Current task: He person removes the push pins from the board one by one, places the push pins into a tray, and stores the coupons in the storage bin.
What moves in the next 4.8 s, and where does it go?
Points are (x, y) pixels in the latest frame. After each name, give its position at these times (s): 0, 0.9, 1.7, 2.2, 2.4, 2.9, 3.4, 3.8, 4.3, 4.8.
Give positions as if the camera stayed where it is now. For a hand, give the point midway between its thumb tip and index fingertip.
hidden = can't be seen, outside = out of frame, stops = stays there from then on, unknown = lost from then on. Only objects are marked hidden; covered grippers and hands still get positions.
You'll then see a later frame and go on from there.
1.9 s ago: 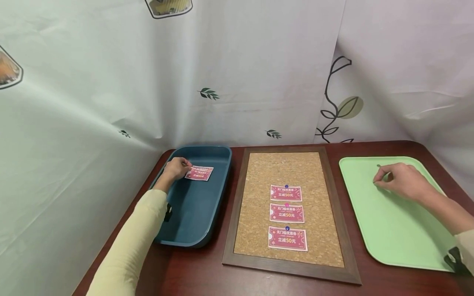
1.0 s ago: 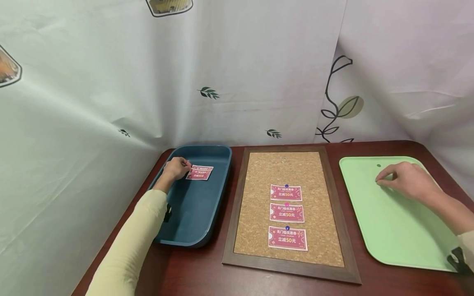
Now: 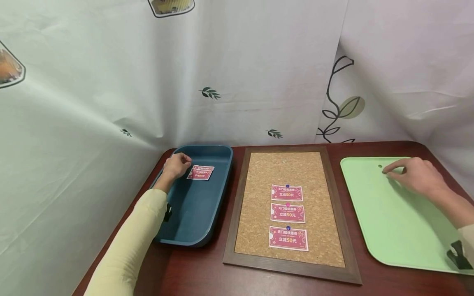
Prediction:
left hand: (184, 162) (183, 153) (206, 136) (231, 138) (242, 141) (262, 157) (270, 173) (274, 183) (274, 188) (274, 190)
right hand: (390, 174) (393, 162) (365, 149) (337, 150) (328, 153) (305, 164) (291, 174) (288, 180) (287, 184) (286, 186)

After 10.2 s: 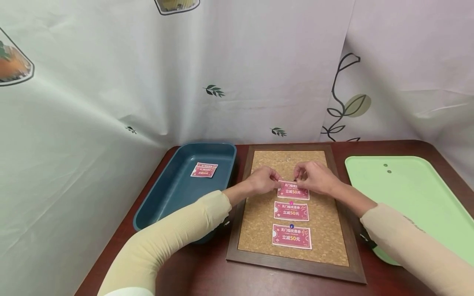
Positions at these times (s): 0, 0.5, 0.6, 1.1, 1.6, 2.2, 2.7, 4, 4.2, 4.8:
pink coupon: (293, 191) (291, 191) (291, 191) (288, 186) (279, 180) (254, 164) (235, 167) (204, 170) (200, 171) (201, 174)
blue push pin: (295, 180) (294, 181) (294, 181) (298, 176) (308, 171) (326, 167) (332, 169) hidden hidden hidden
left hand: (280, 186) (279, 188) (279, 188) (275, 181) (266, 175) (241, 162) (219, 164) unknown
right hand: (296, 182) (293, 183) (293, 183) (297, 177) (307, 174) (324, 168) (333, 169) (370, 172) (375, 172) (385, 175)

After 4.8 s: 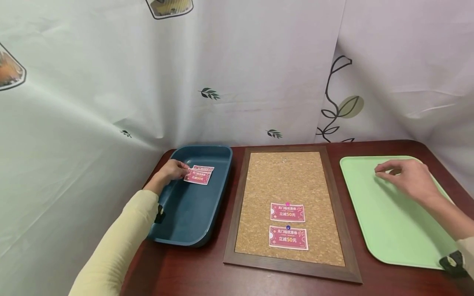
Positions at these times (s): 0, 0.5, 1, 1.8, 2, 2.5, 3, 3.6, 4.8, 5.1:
left hand: (183, 172) (183, 174) (184, 174) (181, 169) (180, 166) (180, 153) (190, 143) (212, 143) (257, 174) (265, 186)
right hand: (379, 175) (381, 177) (386, 177) (392, 176) (396, 171) (403, 154) (391, 146) (355, 152) (297, 186) (291, 197)

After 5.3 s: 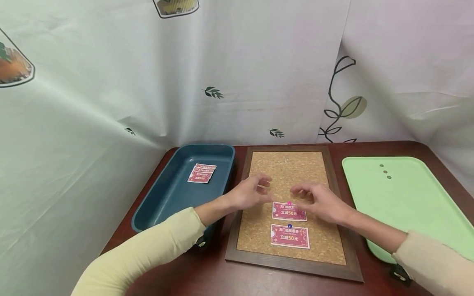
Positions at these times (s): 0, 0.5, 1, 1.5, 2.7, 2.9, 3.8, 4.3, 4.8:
pink push pin: (290, 203) (290, 203) (290, 203) (289, 202) (289, 203) (289, 202) (289, 200) (292, 198) (297, 194)
left hand: (271, 190) (273, 202) (275, 207) (275, 209) (275, 209) (275, 209) (276, 207) (277, 205) (275, 200)

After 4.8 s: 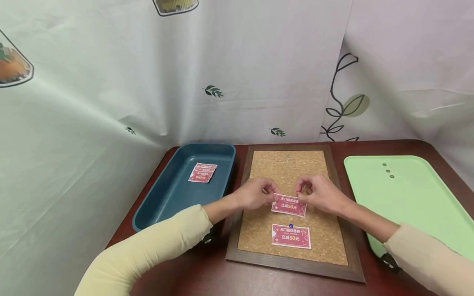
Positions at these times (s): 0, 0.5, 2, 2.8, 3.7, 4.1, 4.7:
pink coupon: (289, 205) (282, 199) (240, 179) (218, 174) (197, 174) (196, 176) (197, 178)
pink push pin: (298, 194) (300, 191) (331, 180) (351, 177) (371, 181) (378, 180) (383, 181)
left hand: (276, 200) (269, 194) (225, 175) (202, 170) (184, 167) (183, 168) (183, 171)
right hand: (298, 197) (301, 194) (332, 182) (353, 177) (373, 183) (380, 181) (386, 183)

